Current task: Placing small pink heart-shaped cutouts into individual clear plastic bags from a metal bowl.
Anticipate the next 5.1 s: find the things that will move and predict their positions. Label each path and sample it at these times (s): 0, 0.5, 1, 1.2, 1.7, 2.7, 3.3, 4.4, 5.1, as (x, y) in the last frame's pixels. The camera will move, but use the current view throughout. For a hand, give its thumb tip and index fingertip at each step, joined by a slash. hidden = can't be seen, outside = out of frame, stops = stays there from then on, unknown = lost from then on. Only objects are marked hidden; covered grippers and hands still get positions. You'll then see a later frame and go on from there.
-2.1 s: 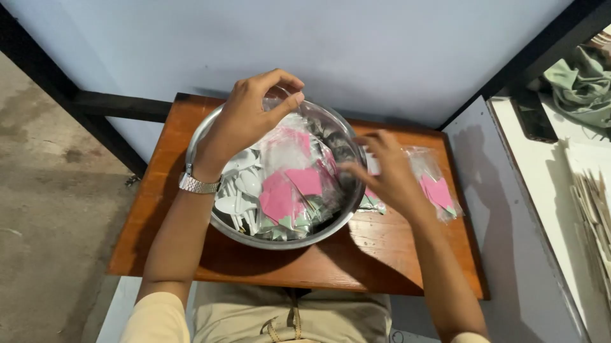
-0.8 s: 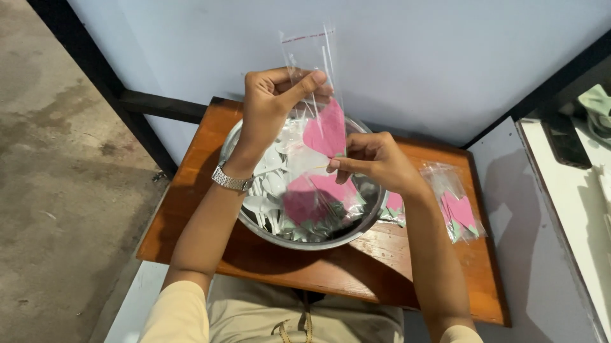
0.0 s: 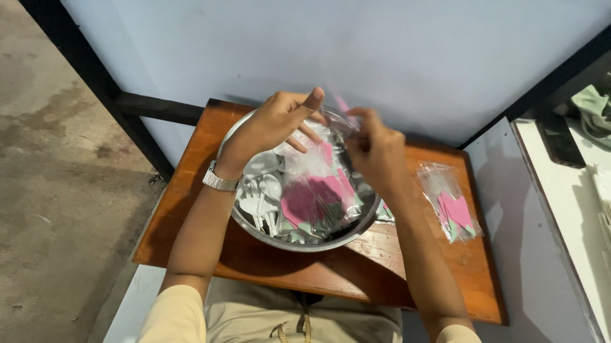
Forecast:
clear bag with pink cutout: (344, 108) (314, 102) (341, 120) (403, 138) (403, 190) stops
clear bag with pink cutout: hidden hidden hidden hidden hidden (359, 123) (331, 155) (343, 139) (345, 148)
left hand: (325, 92)/(329, 123) (318, 90)/(324, 85) (335, 105)/(325, 47) (311, 81)/(287, 36) (317, 110)/(320, 96) (342, 136)/(350, 115) (328, 100)/(334, 93) (341, 148)/(353, 138) (346, 140)/(340, 138)
right hand: (355, 137)/(348, 115) (336, 131)/(344, 130) (359, 136)/(357, 133) (416, 150)/(419, 137) (397, 166)/(400, 172) (345, 151)/(339, 151) (337, 181)/(337, 173) (341, 178)/(339, 167) (339, 180)/(344, 153)

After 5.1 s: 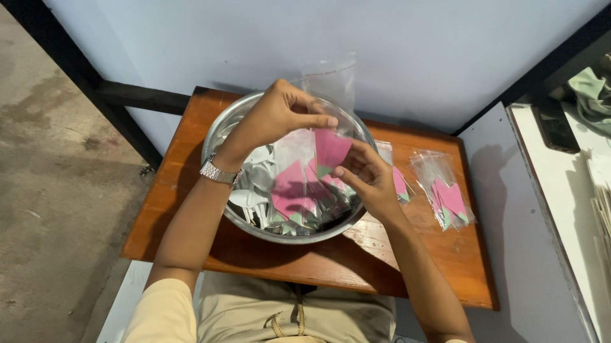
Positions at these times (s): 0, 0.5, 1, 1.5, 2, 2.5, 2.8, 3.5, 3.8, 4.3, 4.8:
clear bag with pink cutout: (331, 136) (425, 134) (412, 186) stops
clear bag with pink cutout: hidden (334, 168) (334, 168) (329, 173) (352, 140) (357, 139) (346, 132) (327, 121) (327, 122) (333, 113) (322, 116)
left hand: (337, 128)/(331, 126) (321, 84)/(326, 71) (316, 146)/(321, 141) (308, 160)/(302, 147) (334, 163)/(334, 142) (348, 148)/(332, 144) (343, 149)/(349, 137) (334, 106)/(325, 110) (334, 109)/(324, 112) (346, 136)/(336, 123) (339, 120)/(338, 112)
right hand: (331, 170)/(336, 141) (419, 154)/(423, 127) (405, 172)/(404, 166) (332, 172)/(335, 160) (357, 141)/(358, 137) (367, 144)/(371, 150) (350, 156)/(347, 154) (340, 160)/(339, 163) (340, 161)/(338, 162) (344, 153)/(350, 139) (341, 160)/(349, 138)

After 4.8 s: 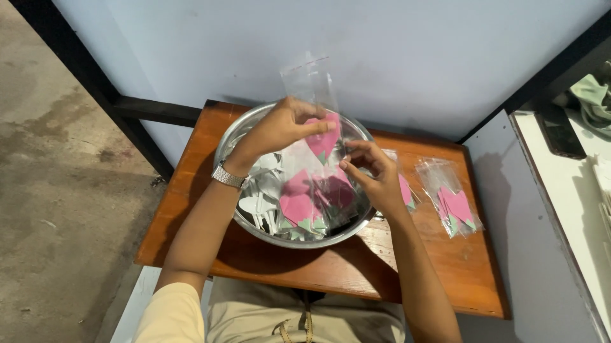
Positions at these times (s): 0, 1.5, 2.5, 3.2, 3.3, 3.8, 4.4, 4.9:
clear bag with pink cutout: (320, 124) (397, 188) stops
clear bag with pink cutout: hidden hidden (351, 169) (331, 153) (329, 150) (324, 153) (325, 150) (343, 133)
left hand: (336, 127)/(336, 120) (315, 175)/(310, 167) (314, 177)/(311, 179) (335, 127)/(344, 126) (332, 118)/(335, 118) (333, 122)/(325, 122) (330, 113)/(317, 122) (336, 139)/(342, 131)
right hand: (341, 166)/(347, 145) (399, 182)/(406, 167) (351, 184)/(349, 149) (325, 185)/(328, 181) (325, 184)/(326, 183) (328, 179)/(328, 185) (328, 178)/(328, 183) (351, 159)/(347, 152)

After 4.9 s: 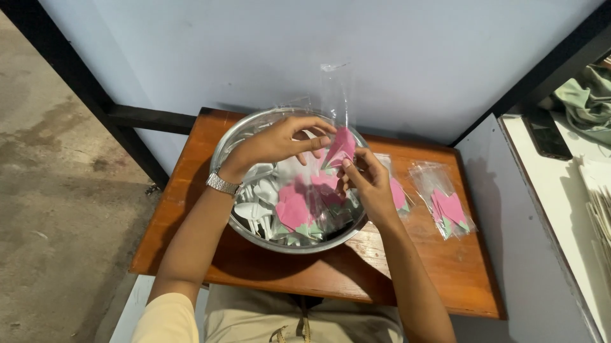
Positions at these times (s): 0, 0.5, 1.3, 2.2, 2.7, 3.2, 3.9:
clear bag with pink cutout: (339, 136) (320, 142) (316, 118) (317, 117) (323, 151) (317, 162) (324, 142)
left hand: (332, 142)/(337, 134) (329, 149)/(332, 132) (317, 123)/(321, 103) (317, 120)/(319, 106) (328, 156)/(336, 122) (324, 124)/(329, 117) (313, 103)/(296, 87)
right hand: (347, 162)/(343, 155) (335, 174)/(327, 157) (332, 180)/(334, 159) (345, 167)/(330, 178) (323, 190)/(320, 168) (320, 186)/(316, 183) (334, 172)/(339, 170)

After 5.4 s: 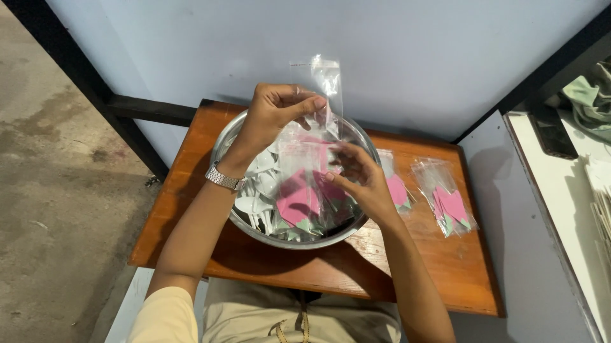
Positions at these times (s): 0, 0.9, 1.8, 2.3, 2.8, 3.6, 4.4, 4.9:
clear bag with pink cutout: (325, 129) (388, 138) (394, 188) stops
clear bag with pink cutout: hidden (330, 179) (331, 179) (337, 168) (320, 137) (318, 146) (323, 143) (317, 134)
left hand: (327, 102)/(328, 99) (334, 126)/(336, 103) (315, 176)/(309, 177) (318, 179)/(315, 176) (326, 132)/(340, 126) (325, 100)/(329, 102) (331, 136)/(343, 127) (323, 99)/(329, 103)
right hand: (324, 178)/(334, 146) (404, 142)/(420, 116) (331, 189)/(335, 168) (351, 183)/(346, 145) (327, 180)/(329, 181) (326, 178)/(328, 180) (328, 178)/(324, 169) (334, 168)/(335, 159)

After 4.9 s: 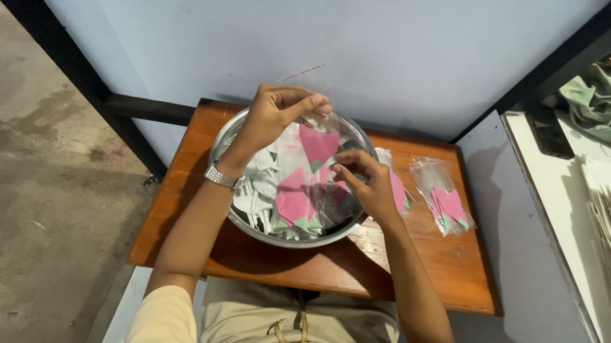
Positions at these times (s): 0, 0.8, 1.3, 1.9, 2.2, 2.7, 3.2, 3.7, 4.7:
clear bag with pink cutout: (316, 133) (421, 133) (442, 196) stops
clear bag with pink cutout: hidden hidden hidden (305, 184) (314, 164) (325, 141) (318, 136) (314, 132) (339, 112)
left hand: (322, 98)/(328, 102) (334, 126)/(338, 118) (331, 132)/(336, 126) (304, 159)/(304, 152) (315, 132)/(307, 111) (333, 145)/(338, 132) (328, 134)/(332, 129) (318, 89)/(319, 95) (322, 116)/(302, 117)
right hand: (333, 168)/(334, 158) (432, 146)/(446, 121) (462, 182)/(461, 172) (298, 207)/(310, 180) (322, 182)/(332, 138) (311, 171)/(321, 153) (332, 157)/(335, 135) (320, 166)/(322, 165) (348, 148)/(353, 143)

